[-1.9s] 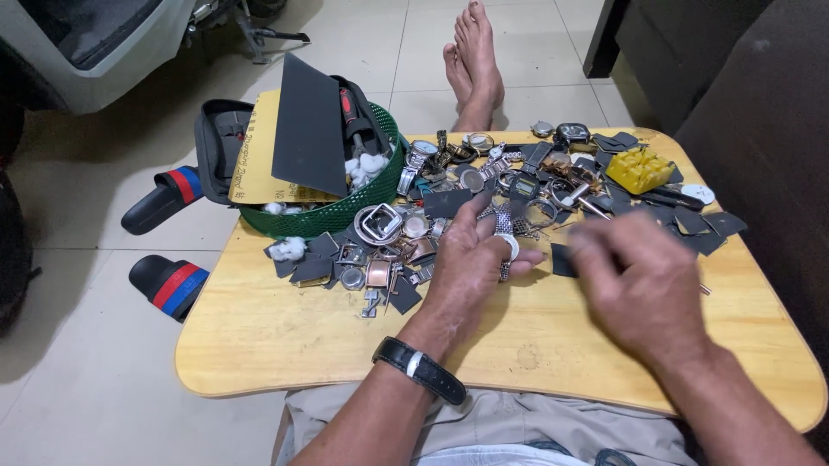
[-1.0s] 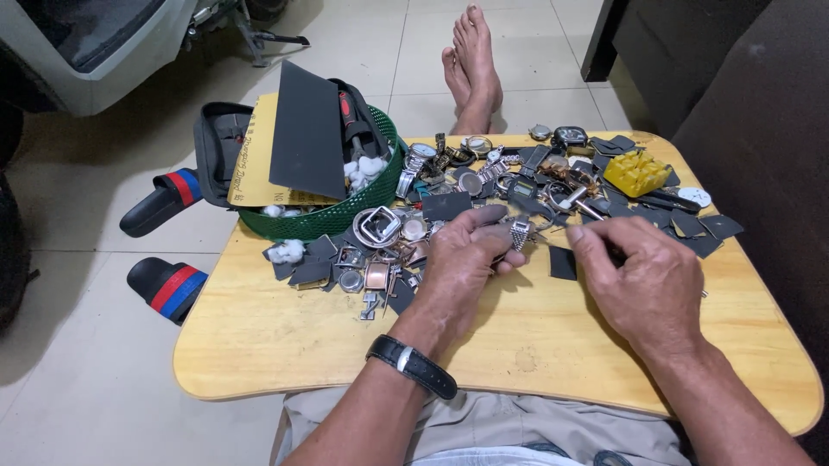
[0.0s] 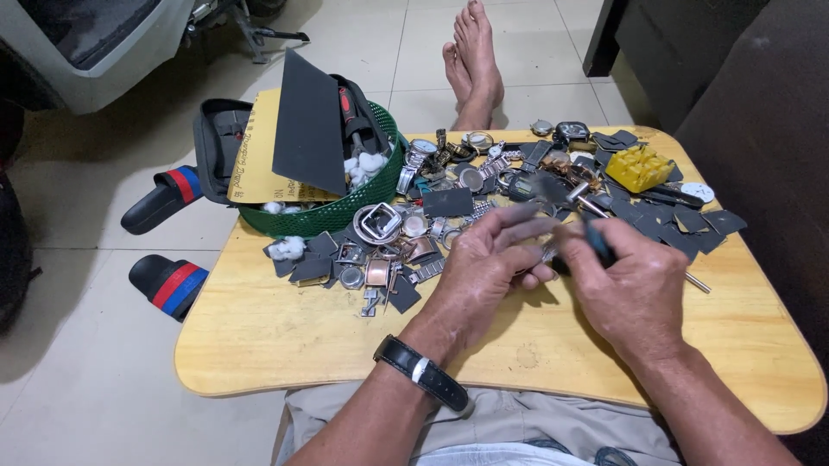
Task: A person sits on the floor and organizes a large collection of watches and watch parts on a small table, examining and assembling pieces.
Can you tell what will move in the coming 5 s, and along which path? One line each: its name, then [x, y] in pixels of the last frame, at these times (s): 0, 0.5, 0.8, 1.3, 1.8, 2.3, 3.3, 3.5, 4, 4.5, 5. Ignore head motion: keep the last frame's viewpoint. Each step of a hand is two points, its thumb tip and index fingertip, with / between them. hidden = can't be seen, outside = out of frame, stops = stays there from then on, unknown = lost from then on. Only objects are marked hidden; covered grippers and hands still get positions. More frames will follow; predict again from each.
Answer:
silver metal-band wristwatch: [544, 255] [530, 236] [519, 233] [498, 250] [516, 220] [511, 225] [505, 231] [504, 233] [495, 235] [502, 232] [502, 231]
teal-handled brush: [596, 241] [610, 231] [601, 238] [568, 255] [592, 239] [593, 241] [585, 248] stops
left hand: [536, 253]/[534, 209] [524, 243]/[522, 213] [504, 217]/[502, 207] [477, 202]/[493, 197] [507, 230]/[508, 210] [504, 223]/[502, 223] [498, 231]/[506, 208] [500, 228]/[508, 207] [486, 212]/[506, 213] [502, 229]/[519, 210] [502, 239]/[517, 215]
right hand: [568, 233]/[571, 245] [583, 222]/[594, 235] [572, 234]/[579, 244] [540, 239]/[551, 255] [568, 217]/[584, 232] [569, 220]/[582, 235] [556, 230]/[565, 245] [554, 231]/[569, 238] [551, 233]/[566, 240] [556, 232]/[566, 242] [549, 234]/[562, 238]

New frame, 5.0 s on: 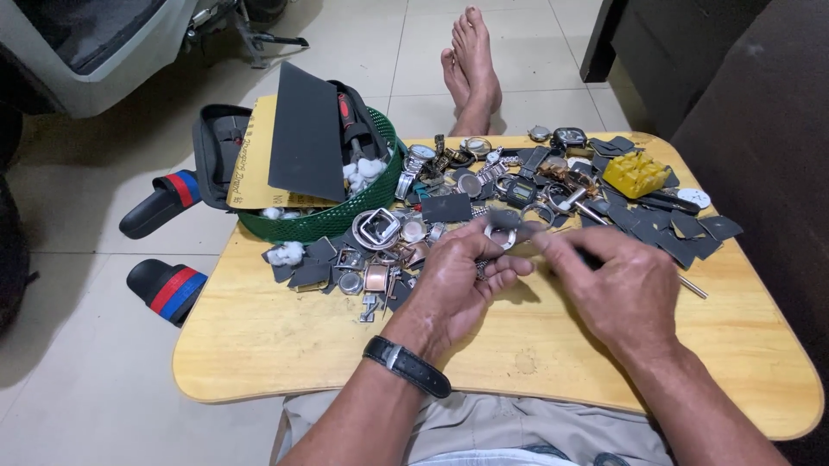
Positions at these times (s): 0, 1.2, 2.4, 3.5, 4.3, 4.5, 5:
teal-handled brush: [579, 254] [577, 255] [570, 256] [581, 249] [578, 256] [586, 253] [636, 235]
left hand: [500, 245]/[515, 221] [496, 235]/[515, 223] [493, 234]/[500, 212] [488, 232]/[490, 209] [493, 227]/[507, 211] [493, 228]/[507, 210] [497, 219]/[502, 218]
right hand: [546, 240]/[560, 244] [550, 242]/[572, 243] [542, 243]/[547, 248] [552, 236]/[555, 241] [547, 246]/[553, 249] [557, 238]/[560, 243] [609, 228]/[605, 230]

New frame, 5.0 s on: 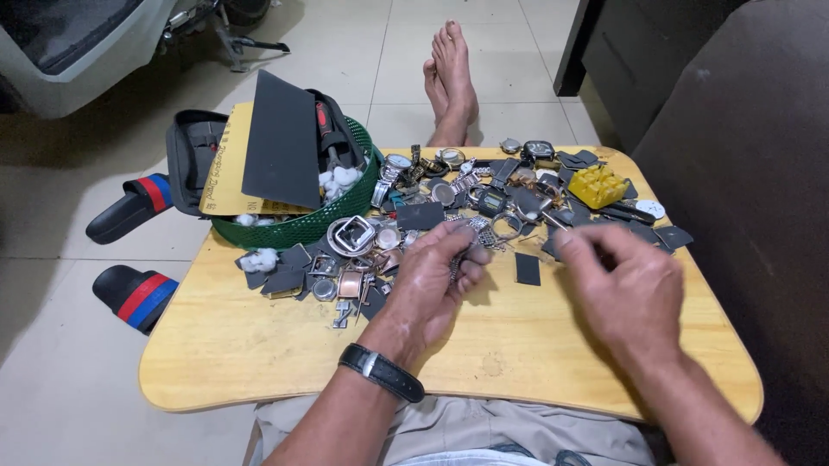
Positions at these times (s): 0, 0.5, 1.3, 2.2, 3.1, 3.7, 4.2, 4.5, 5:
silver metal-band wristwatch: [469, 238] [463, 249] [475, 241] [487, 244] [503, 258] [499, 260] stops
teal-handled brush: [593, 249] [542, 274] [621, 258] stops
small black sandpaper piece: [527, 269] [527, 269] [527, 269] [527, 269] [511, 250] [512, 260] stops
left hand: [468, 231]/[473, 230] [454, 221]/[476, 236] [482, 240]/[486, 228] [487, 247]/[488, 224] [502, 254]/[504, 244] [491, 256]/[496, 258] stops
right hand: [571, 241]/[568, 242] [519, 263]/[523, 262] [523, 270]/[557, 270] [528, 289]/[548, 261] [513, 235]/[521, 227] [508, 243]/[530, 219] [513, 243]/[531, 220] [515, 242]/[533, 224] [512, 243]/[519, 228]

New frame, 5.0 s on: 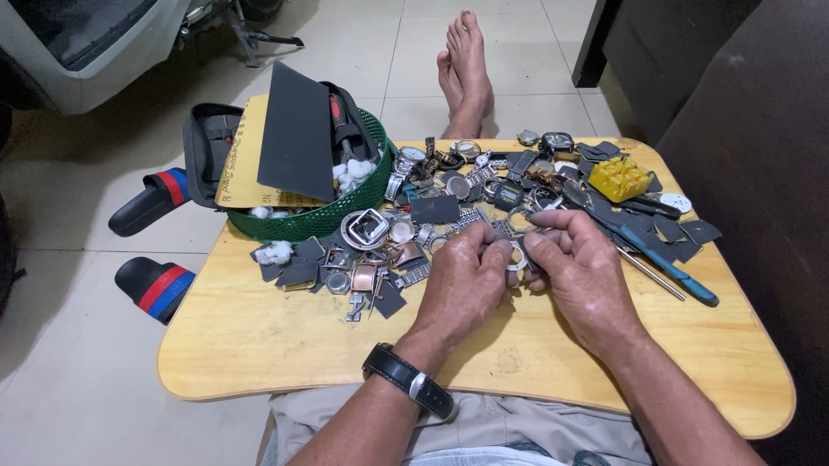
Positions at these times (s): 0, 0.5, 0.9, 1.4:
right hand: [527, 236]/[534, 220] [538, 231]/[551, 215] [527, 238]/[542, 213] [528, 236]/[541, 222]

